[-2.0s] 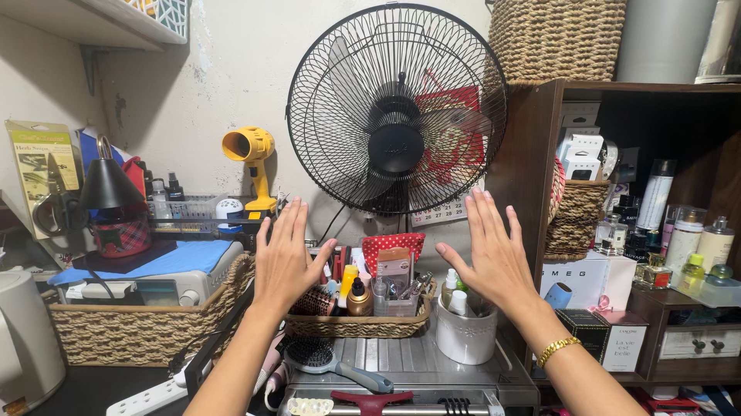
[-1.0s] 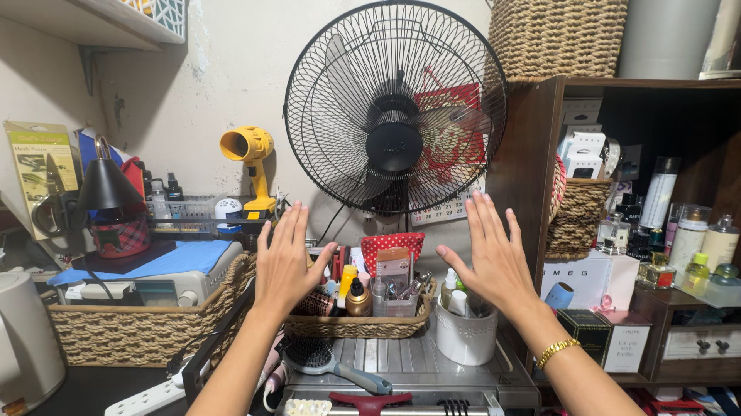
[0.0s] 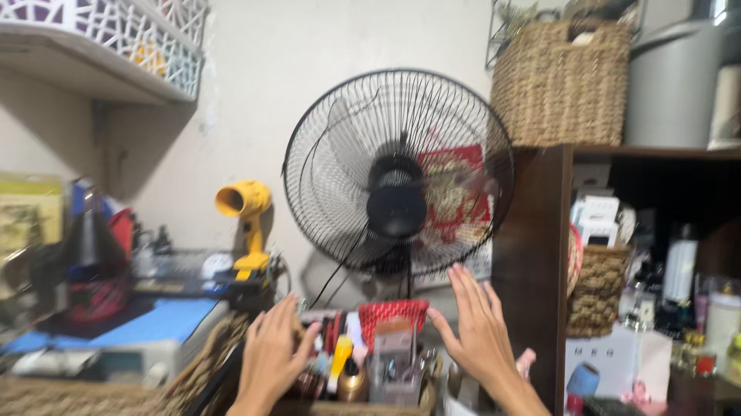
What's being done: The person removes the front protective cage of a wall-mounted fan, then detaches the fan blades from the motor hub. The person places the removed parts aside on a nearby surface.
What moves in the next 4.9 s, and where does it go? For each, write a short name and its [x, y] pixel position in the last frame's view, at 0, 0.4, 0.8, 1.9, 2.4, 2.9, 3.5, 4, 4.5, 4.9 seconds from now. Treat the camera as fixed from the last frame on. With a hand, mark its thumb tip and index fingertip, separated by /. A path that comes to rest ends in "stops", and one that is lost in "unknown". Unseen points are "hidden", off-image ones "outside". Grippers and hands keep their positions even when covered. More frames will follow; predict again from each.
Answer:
left hand: [314, 327]/[292, 298] [298, 197]/[277, 177] [294, 149]/[284, 143] [295, 156]/[284, 154] [293, 157]/[283, 156] [281, 173]/[281, 171] [281, 178]/[282, 171] [282, 189]/[284, 169] [282, 184]/[283, 171] [283, 180]/[285, 167]
right hand: [434, 313]/[455, 271] [473, 149]/[485, 130] [397, 106]/[396, 87] [375, 79]/[390, 75] [392, 84]/[399, 78] [500, 153]/[498, 167] [502, 149]/[508, 162] [496, 159]/[504, 162] [500, 160]/[511, 160] [505, 158]/[513, 161]

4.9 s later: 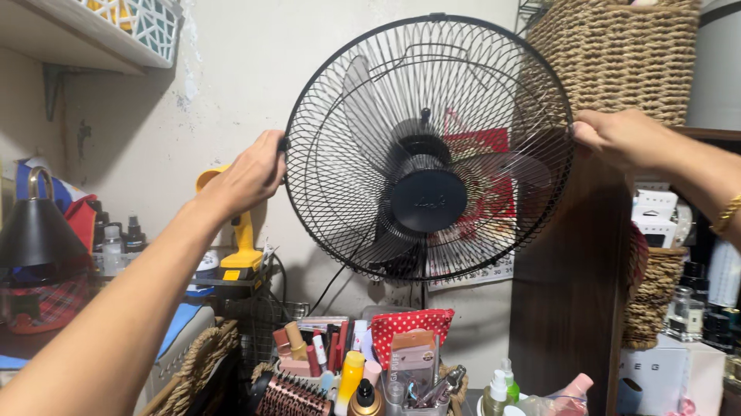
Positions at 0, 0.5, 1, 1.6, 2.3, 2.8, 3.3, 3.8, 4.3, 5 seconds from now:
black wire front fan cage: [430, 176] [425, 173] [429, 176] [419, 176] [422, 173] [429, 175] [428, 175] [437, 170] [360, 179] outside
left hand: [282, 157]/[284, 140] [282, 157]/[284, 141] [280, 160]/[283, 142] [248, 200]/[257, 209] [351, 269]/[349, 253] [352, 271]/[347, 257] [345, 272]/[341, 267] [283, 244]/[308, 229] [175, 273]/[213, 269] outside
right hand: [576, 130]/[584, 134] [576, 128]/[585, 129] [582, 128]/[577, 131] [555, 214]/[542, 225] [488, 263]/[478, 271] [488, 265]/[479, 270] [487, 266]/[480, 272] [500, 284]/[490, 285] [599, 216]/[539, 247] [583, 362]/[495, 357]

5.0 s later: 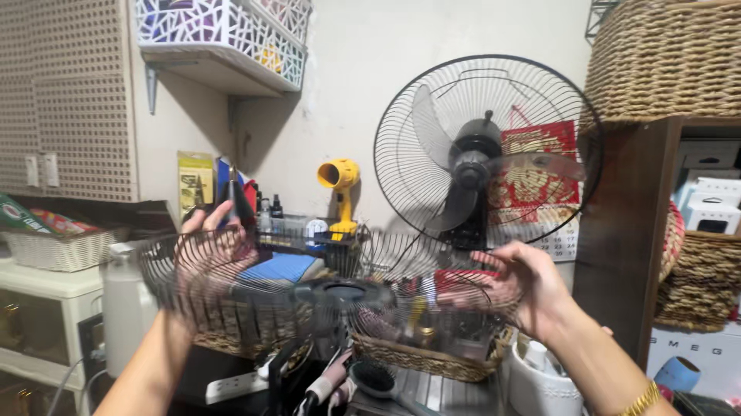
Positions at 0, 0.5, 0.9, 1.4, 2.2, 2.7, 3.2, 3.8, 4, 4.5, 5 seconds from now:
black wire front fan cage: [336, 289] [383, 377] [394, 397] [351, 382] [299, 279] [278, 262] [288, 257] [280, 254] stops
left hand: [194, 212]/[234, 209] [157, 328]/[226, 346] unknown
right hand: [501, 244]/[472, 256] [600, 376]/[571, 378] [580, 414]/[550, 403] [567, 404]/[525, 394] [444, 332]/[441, 312] [334, 269]/[340, 250] [346, 266]/[357, 245] [376, 265]/[385, 244] [446, 220]/[451, 216] [439, 184]/[462, 174] [436, 180]/[456, 177]

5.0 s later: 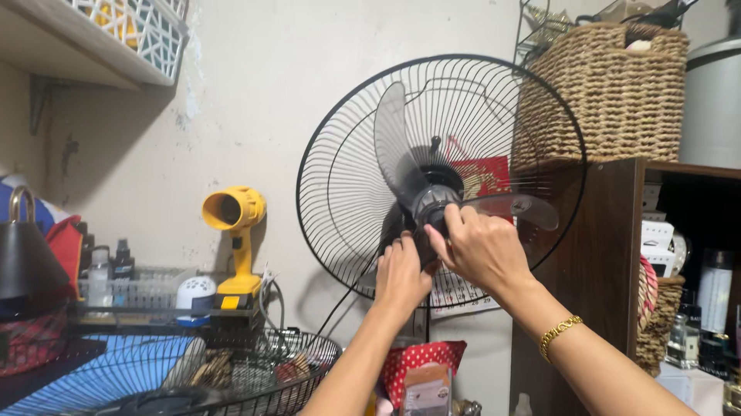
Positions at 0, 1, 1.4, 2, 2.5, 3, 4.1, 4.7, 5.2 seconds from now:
translucent three-blade fan propeller: [437, 208] [437, 203] [439, 201] [442, 201] [438, 202] [438, 204] [445, 210] [450, 216] [427, 253]
black blade retaining cap: [440, 220] [441, 214] [442, 213] [446, 214] [444, 214] [444, 217] [450, 223] [511, 253] [532, 299]
left hand: [437, 262]/[407, 231] [430, 263]/[407, 227] [427, 262]/[410, 230] [422, 260]/[409, 235] [427, 263]/[405, 225] [426, 267]/[406, 234] [438, 231]/[420, 206] [445, 224]/[431, 205] [427, 269]/[403, 265]
right hand: [430, 226]/[462, 224] [443, 233]/[473, 231] [433, 220]/[461, 227] [433, 221]/[463, 227] [447, 240]/[455, 219] [437, 230]/[456, 209] [450, 220]/[447, 258] [509, 255]/[515, 279] [543, 305]/[585, 325]

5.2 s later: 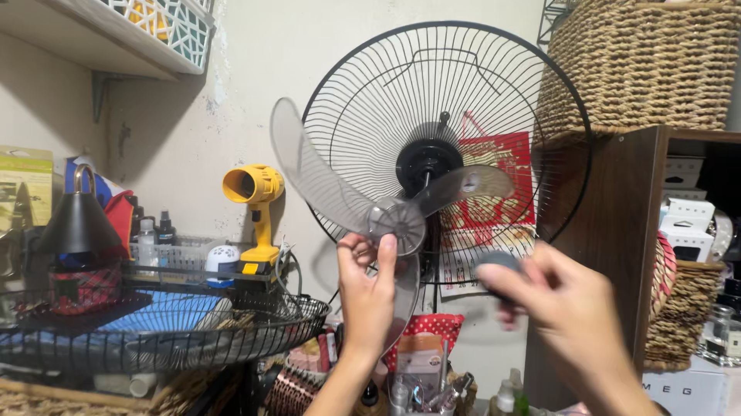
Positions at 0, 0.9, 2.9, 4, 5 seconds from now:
translucent three-blade fan propeller: [395, 225] [259, 247] [196, 317] stops
black blade retaining cap: [500, 273] [481, 403] hidden hidden hidden
left hand: [391, 239]/[375, 237] [182, 295]/[228, 280] [166, 273]/[140, 295] [380, 198]/[375, 194] [384, 232]/[346, 241]
right hand: [497, 274]/[538, 295] [464, 403]/[456, 363] [479, 366]/[476, 354] [457, 201]/[470, 191] [439, 191]/[456, 167]

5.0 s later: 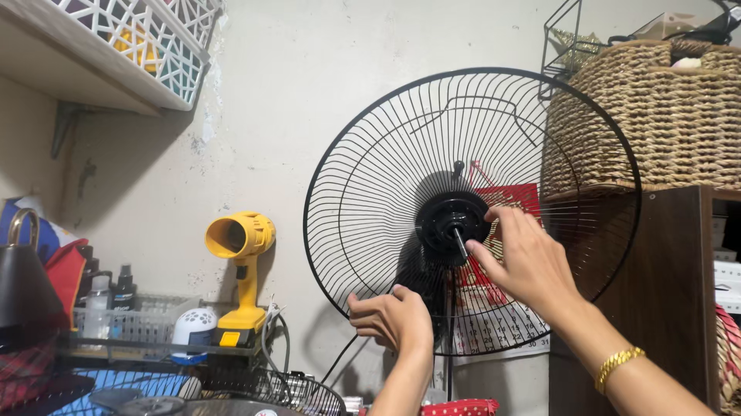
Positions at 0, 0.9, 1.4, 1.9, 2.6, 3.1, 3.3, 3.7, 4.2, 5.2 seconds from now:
black rear cage lock nut: [455, 229] [458, 227] [458, 226] [465, 226] [468, 227] [463, 225] [462, 225] [468, 223] [469, 222] [470, 207]
left hand: [396, 289]/[350, 299] [359, 307]/[365, 305] [391, 303]/[346, 299] [482, 234]/[441, 227] [482, 228]/[443, 238] [478, 217]/[445, 232] [481, 218]/[440, 232] [487, 219]/[450, 235] [481, 212]/[462, 219] [489, 208]/[452, 202]
right hand: [474, 245]/[493, 217] [461, 244]/[477, 213] [471, 243]/[494, 228] [622, 186]/[648, 170] [580, 188]/[626, 149] [624, 159]/[620, 168] [627, 157]/[621, 165] [632, 160]/[624, 162] [631, 158]/[621, 163] [598, 127]/[590, 139]

